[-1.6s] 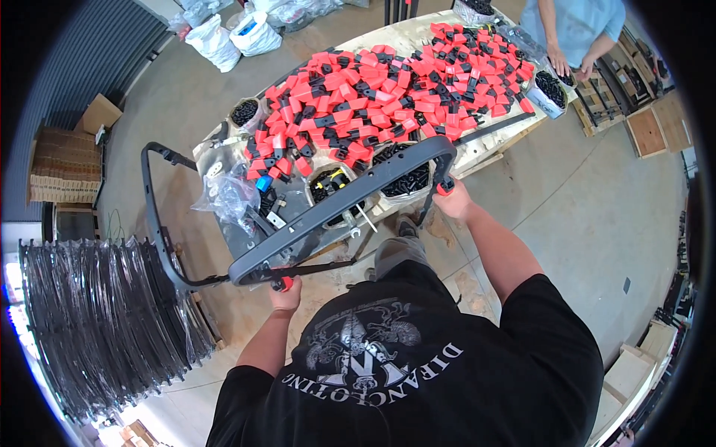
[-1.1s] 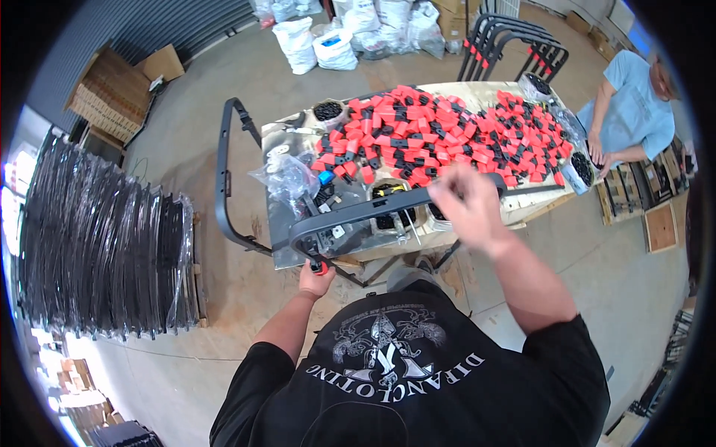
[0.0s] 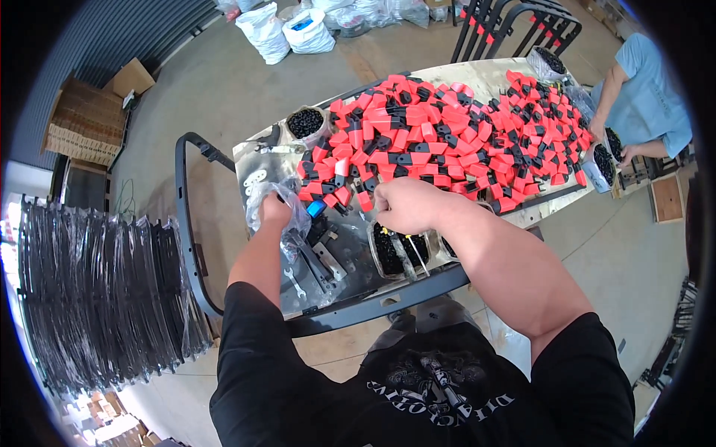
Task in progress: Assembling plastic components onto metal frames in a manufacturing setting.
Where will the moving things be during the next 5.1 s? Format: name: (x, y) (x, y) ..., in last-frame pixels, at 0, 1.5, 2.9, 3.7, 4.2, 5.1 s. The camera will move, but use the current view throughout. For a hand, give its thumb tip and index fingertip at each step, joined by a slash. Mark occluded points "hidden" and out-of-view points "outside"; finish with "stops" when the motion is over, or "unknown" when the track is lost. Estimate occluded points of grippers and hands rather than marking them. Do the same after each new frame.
black metal frame with red clips: (380, 303) (380, 303) (411, 275) (423, 275) (426, 277) (428, 280)
small red plastic insert: hidden hidden (370, 309) (395, 300) (386, 304) (390, 304)
left hand: (289, 199)/(280, 195) (292, 191)/(285, 189) (374, 306)/(369, 291) (385, 301)/(383, 293) (379, 302)/(388, 289) (378, 305)/(388, 284)
right hand: (387, 217)/(391, 212) (382, 218)/(390, 212) (379, 205)/(385, 196) stops

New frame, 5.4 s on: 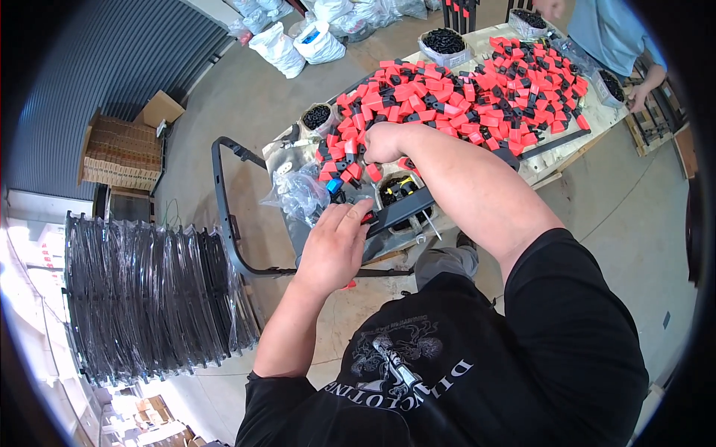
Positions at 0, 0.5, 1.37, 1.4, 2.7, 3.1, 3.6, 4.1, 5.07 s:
black metal frame with red clips: (405, 208) (404, 208) (400, 210) (400, 210) (400, 210) (395, 214) (394, 213) (393, 217) (389, 220)
left hand: (364, 229)/(367, 209) (364, 230)/(361, 222) (361, 203)/(354, 183) (371, 199)/(365, 179) (356, 188)/(361, 183) (373, 217)/(370, 220) (370, 217)/(369, 214) (372, 214)/(371, 214) (377, 212)/(368, 210)
right hand: (372, 163)/(379, 159) (371, 163)/(378, 157) (372, 163)/(381, 159) (372, 162)/(382, 158) (368, 156)/(377, 152) (371, 155)/(377, 149) (356, 105)/(360, 104) (400, 262)/(405, 262) (398, 312)/(412, 312)

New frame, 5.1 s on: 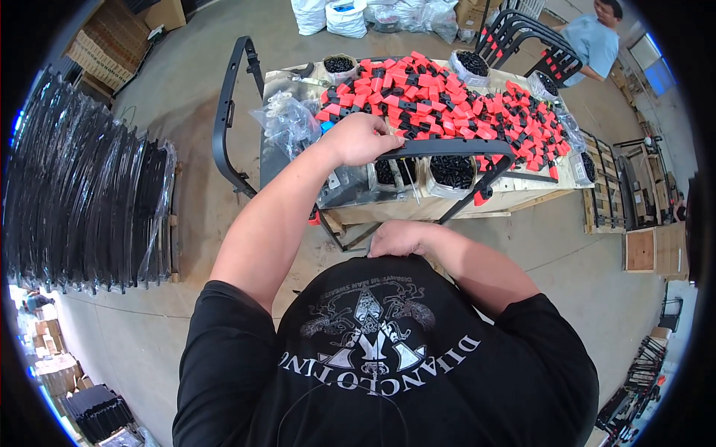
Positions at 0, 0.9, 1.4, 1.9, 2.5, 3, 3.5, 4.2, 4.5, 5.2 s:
black metal frame with red clips: (420, 148) (432, 151) (415, 146) (416, 147) (426, 145) (422, 147) (422, 150) (440, 226) (470, 216) (596, 204)
small red plastic insert: hidden hidden hidden hidden (404, 140) (404, 141) (402, 147) (424, 226) (470, 213) (614, 206)
left hand: (400, 143)/(385, 142) (410, 147)/(396, 148) (396, 142)/(383, 144) (401, 146)/(384, 145) (394, 141)/(384, 140) (394, 144)/(379, 144) (386, 147)/(382, 146) (389, 239)/(385, 213) (335, 213)/(332, 211) (548, 197)/(533, 196)
right hand: (368, 255)/(379, 261) (634, 333)/(632, 316) unknown

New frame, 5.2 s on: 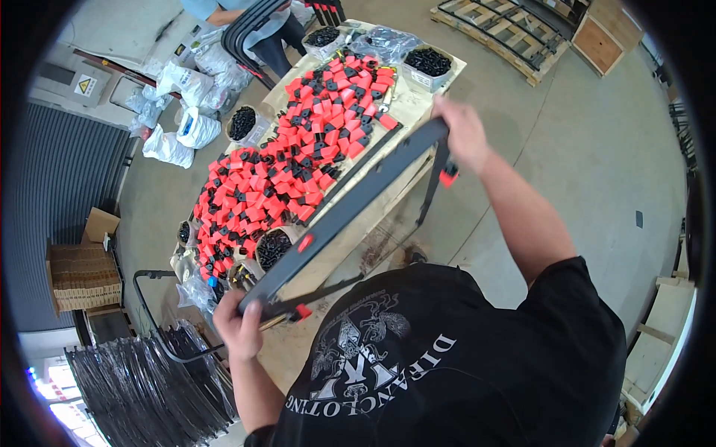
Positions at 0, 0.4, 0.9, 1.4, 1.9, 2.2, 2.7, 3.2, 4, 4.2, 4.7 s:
black metal frame with red clips: (341, 212) (420, 99) (379, 76) (341, 112) stops
plain black metal frame: (149, 316) (149, 316) (149, 316) (149, 316) (149, 316) (149, 316) (149, 316) (156, 349) (240, 425) (250, 413) (255, 371)
small red plastic insert: (305, 242) (412, 103) (370, 80) hidden hidden hidden hidden hidden hidden hidden hidden
left hand: (255, 301)/(251, 308) (352, 156)/(357, 173) (309, 129)/(315, 147) (333, 271)/(327, 266) (350, 376)/(349, 375) (318, 384)/(322, 383) (357, 415)/(362, 417) (329, 423)/(338, 423) outside/(229, 440) (234, 433)/(241, 432) (214, 397)/(221, 397)
right hand: (435, 101)/(432, 125) (527, 126)/(520, 140) (488, 290)/(490, 296) (468, 218)/(470, 218) (395, 248)/(402, 251) (255, 326)/(262, 325) (157, 324)/(168, 319) (170, 364)/(173, 361) (256, 407)/(251, 399) (267, 389)/(263, 382) (287, 351)/(284, 340)

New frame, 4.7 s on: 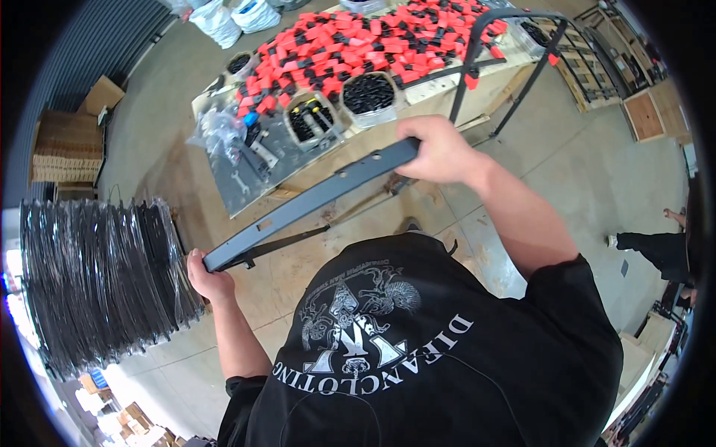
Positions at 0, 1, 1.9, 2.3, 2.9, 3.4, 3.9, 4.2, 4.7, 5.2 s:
plain black metal frame: (311, 200) (273, 128) (294, 151) (296, 169) (294, 167) (289, 158) (285, 116) stops
handful of black bolts: hidden hidden hidden hidden hidden hidden hidden (360, 84) (370, 73) (376, 75)
left hand: (196, 255)/(207, 258) (191, 181)/(201, 184) (182, 197)/(193, 203) (180, 201)/(190, 203) (181, 206)/(190, 203) (176, 202)/(177, 205) (243, 110)/(239, 119) stops
right hand: (402, 164)/(407, 146) (353, 88)/(363, 78) (393, 102)/(389, 113) (385, 91)/(375, 107) (397, 99)/(397, 90) (388, 96)/(383, 82) (388, 73)/(386, 66) (372, 89)/(364, 89) (368, 62)/(365, 66) (370, 67)/(377, 67)

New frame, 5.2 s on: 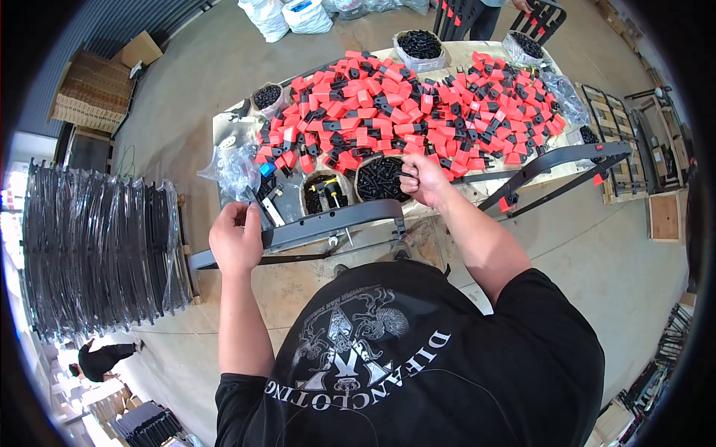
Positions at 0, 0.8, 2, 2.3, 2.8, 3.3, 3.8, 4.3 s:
handful of black bolts: (407, 175) (416, 180) (429, 311) (429, 331) (410, 294) hidden hidden hidden
red and black plastic clip: hidden hidden hidden hidden hidden (444, 178) (437, 172) (447, 227)
left hand: (253, 208)/(250, 214) (242, 232)/(235, 228) (325, 197)/(323, 191) (333, 210)/(331, 203) (363, 296)/(364, 279) (317, 190)/(307, 191) (315, 191)/(305, 193) (335, 249)/(328, 248)
right hand: (404, 164)/(411, 166) (418, 154)/(415, 176) (438, 323)/(439, 327) (433, 315)/(434, 321) (410, 269)/(408, 286) (442, 203)/(451, 195) (444, 180)/(443, 173) (444, 228)/(440, 225)

